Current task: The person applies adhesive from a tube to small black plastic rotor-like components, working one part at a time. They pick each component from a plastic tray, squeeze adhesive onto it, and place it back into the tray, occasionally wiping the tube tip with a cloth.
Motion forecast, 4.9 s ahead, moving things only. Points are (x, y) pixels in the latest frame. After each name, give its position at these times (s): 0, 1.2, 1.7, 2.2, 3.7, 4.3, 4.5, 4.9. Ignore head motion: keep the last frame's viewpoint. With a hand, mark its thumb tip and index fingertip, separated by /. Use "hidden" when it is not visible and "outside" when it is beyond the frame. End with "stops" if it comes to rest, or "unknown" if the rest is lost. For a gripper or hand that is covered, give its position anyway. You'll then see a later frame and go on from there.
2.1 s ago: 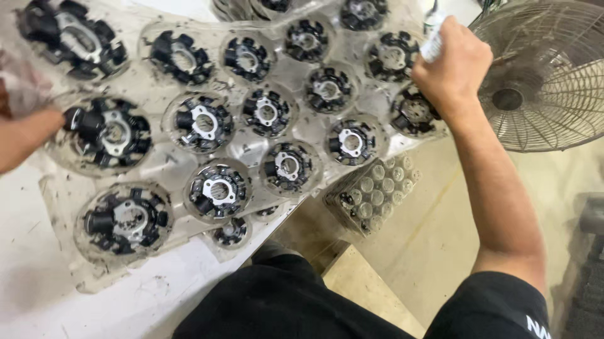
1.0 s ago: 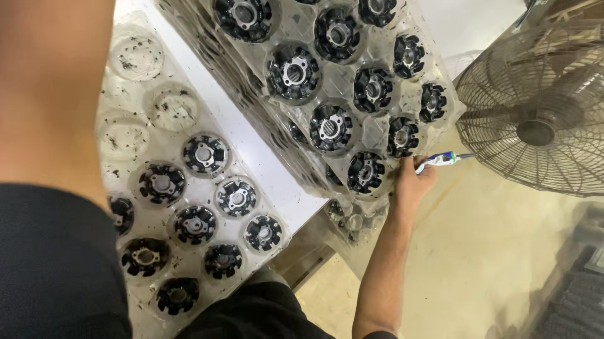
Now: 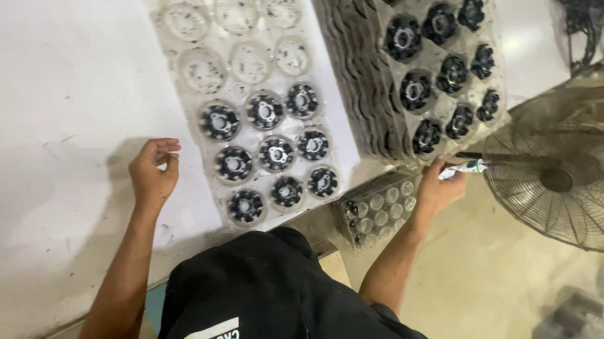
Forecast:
clear tray with nine black stators: (257, 99) (248, 93) (220, 149) stops
white and blue adhesive tube: (464, 169) (343, 163) (67, 210) outside outside outside outside outside
left hand: (171, 155)/(173, 144) (234, 210)/(232, 186) outside outside outside outside outside outside
right hand: (434, 154)/(438, 161) (323, 165)/(341, 165) (70, 233)/(84, 219) outside outside outside outside outside

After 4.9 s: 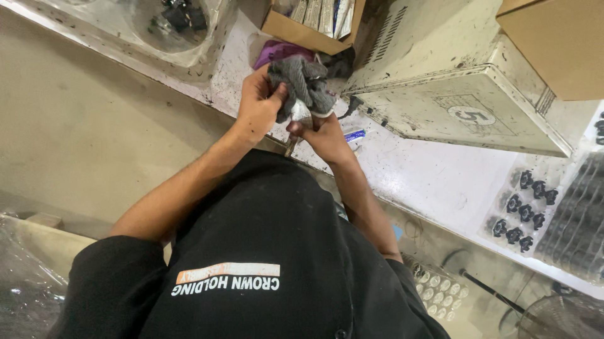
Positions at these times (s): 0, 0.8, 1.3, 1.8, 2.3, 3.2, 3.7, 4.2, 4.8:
white and blue adhesive tube: (301, 115) (291, 123) (274, 117) (274, 117) (271, 123) (280, 125) (277, 124) (284, 140) (303, 134)
grey knitted cloth: (302, 85) (294, 88) (281, 78) (275, 76) (277, 86) (283, 92) (273, 85) (281, 95) (296, 106)
left hand: (288, 83)/(294, 75) (280, 89)/(286, 78) (264, 77)/(268, 70) (259, 76)/(263, 67) (260, 88)/(266, 71) (267, 93)/(270, 82) (254, 81)/(260, 78) (266, 95)/(270, 91) (284, 115)/(278, 106)
right hand: (294, 125)/(294, 110) (298, 114)/(285, 121) (275, 135)/(262, 122) (274, 134)/(266, 132) (273, 134)/(263, 132) (288, 126)/(286, 109) (274, 147)/(296, 121) (293, 145)/(286, 132) (316, 127)/(308, 114)

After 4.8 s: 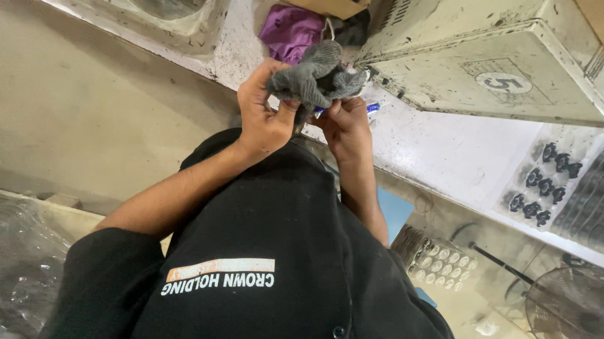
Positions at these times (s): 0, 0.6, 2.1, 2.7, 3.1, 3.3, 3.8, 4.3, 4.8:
white and blue adhesive tube: (319, 110) (323, 88) outside outside outside outside outside outside outside
grey knitted cloth: (314, 79) (300, 54) (318, 46) stops
left hand: (301, 90)/(294, 79) (295, 76)/(284, 62) outside outside outside outside outside outside outside
right hand: (334, 102)/(325, 87) (331, 98)/(328, 81) outside outside outside outside outside outside outside

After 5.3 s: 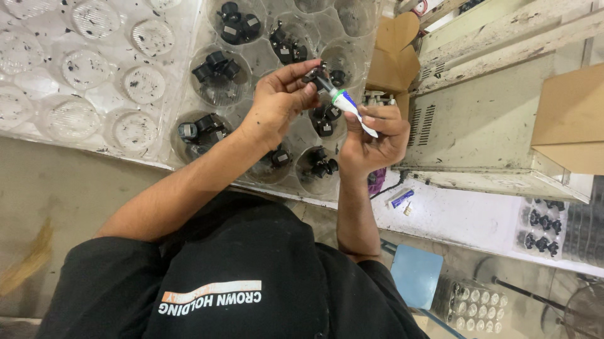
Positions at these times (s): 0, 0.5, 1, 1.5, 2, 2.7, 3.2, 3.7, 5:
white and blue adhesive tube: (348, 105) (360, 111) (352, 118) (353, 122) (402, 127) (400, 137) (399, 134) (390, 94) (366, 110)
small black plastic component: (315, 78) (319, 92) (317, 101) (312, 102) (333, 47) hidden hidden hidden (340, 49)
small black plastic component: (337, 77) (337, 77) (337, 77) (337, 77) (337, 77) (331, 80) (355, 66) (342, 47) (329, 67)
left hand: (314, 86)/(319, 62) (311, 95)/(326, 88) (309, 101)/(324, 100) (302, 99)/(325, 96) (331, 62)/(338, 36) (336, 78)/(324, 57) (357, 65)/(353, 60) (340, 66)/(340, 33) (330, 87)/(340, 51)
right hand: (349, 110)/(371, 120) (361, 116)/(384, 128) (355, 122)/(377, 136) (354, 126)/(378, 137) (414, 135)/(420, 125) (411, 147)/(407, 139) (404, 143)/(411, 141) (387, 102)/(408, 107) (366, 108)/(384, 121)

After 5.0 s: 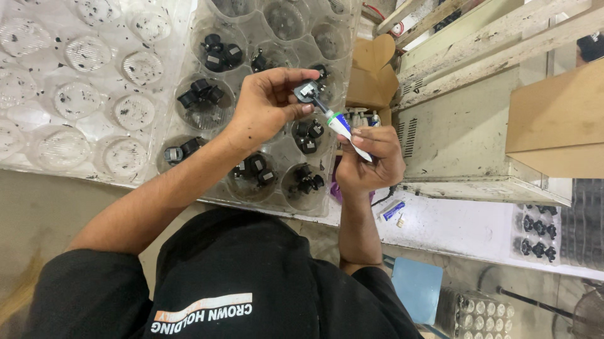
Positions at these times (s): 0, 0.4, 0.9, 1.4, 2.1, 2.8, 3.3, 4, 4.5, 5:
white and blue adhesive tube: (343, 129) (348, 131) (351, 140) (351, 146) (402, 162) (409, 171) (390, 145) (351, 127) (338, 129) (339, 133)
small black plastic component: (306, 91) (310, 102) (317, 119) (313, 124) (325, 84) (332, 94) stops
small black plastic component: (315, 130) (315, 130) (315, 130) (315, 130) (315, 130) (316, 122) (316, 117) (309, 96) (301, 98) (298, 98)
left hand: (309, 108)/(316, 76) (308, 113)/(316, 89) (310, 126)/(325, 113) (304, 122)/(326, 120) (321, 96)/(329, 77) (317, 127)/(308, 115) (321, 128)/(318, 96) (312, 114)/(315, 82) (305, 118)/(310, 83) (303, 117)/(309, 84)
right hand: (342, 127)/(360, 138) (349, 134)/(368, 143) (350, 142)/(369, 155) (346, 147)/(368, 159) (402, 162)/(418, 173) (410, 168)/(426, 174) (394, 147)/(411, 151) (352, 131)/(376, 147) (341, 130)/(363, 157) (341, 134)/(365, 161)

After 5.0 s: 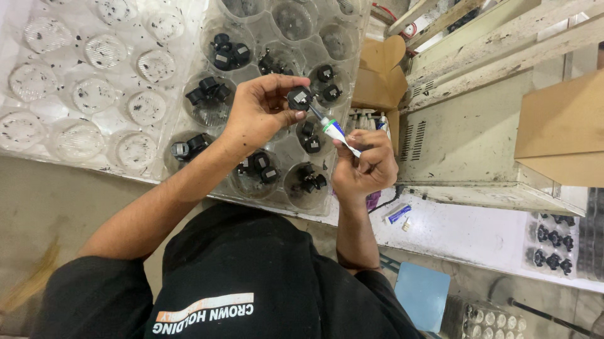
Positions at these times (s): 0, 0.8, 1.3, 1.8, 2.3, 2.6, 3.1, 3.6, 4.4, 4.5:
white and blue adhesive tube: (337, 133) (377, 138) (367, 146) (364, 151) (372, 148) (410, 156) (414, 169) (407, 151) (371, 167) (373, 169)
small black plastic component: (299, 98) (319, 111) (322, 122) (326, 131) (326, 127) (326, 113) (329, 134) (330, 135) hidden hidden
small black plastic component: (308, 129) (308, 129) (308, 129) (308, 129) (308, 129) (308, 129) (310, 130) (312, 131) (338, 120) (338, 120)
left hand: (304, 116)/(309, 84) (314, 124)/(322, 102) (316, 131)/(329, 124) (319, 136)/(332, 136) (324, 131)/(333, 127) (328, 127)/(328, 106) (329, 143)/(331, 123) (303, 137)/(315, 129) (336, 137)/(344, 107) (336, 138)/(345, 107)
right hand: (340, 134)/(362, 162) (378, 142)/(404, 144) (362, 145)/(382, 152) (364, 149)/(380, 158) (373, 148)/(390, 152) (410, 157)/(426, 165) (417, 170)/(429, 175) (408, 155)/(420, 151) (362, 165)/(379, 176) (365, 167)/(381, 179)

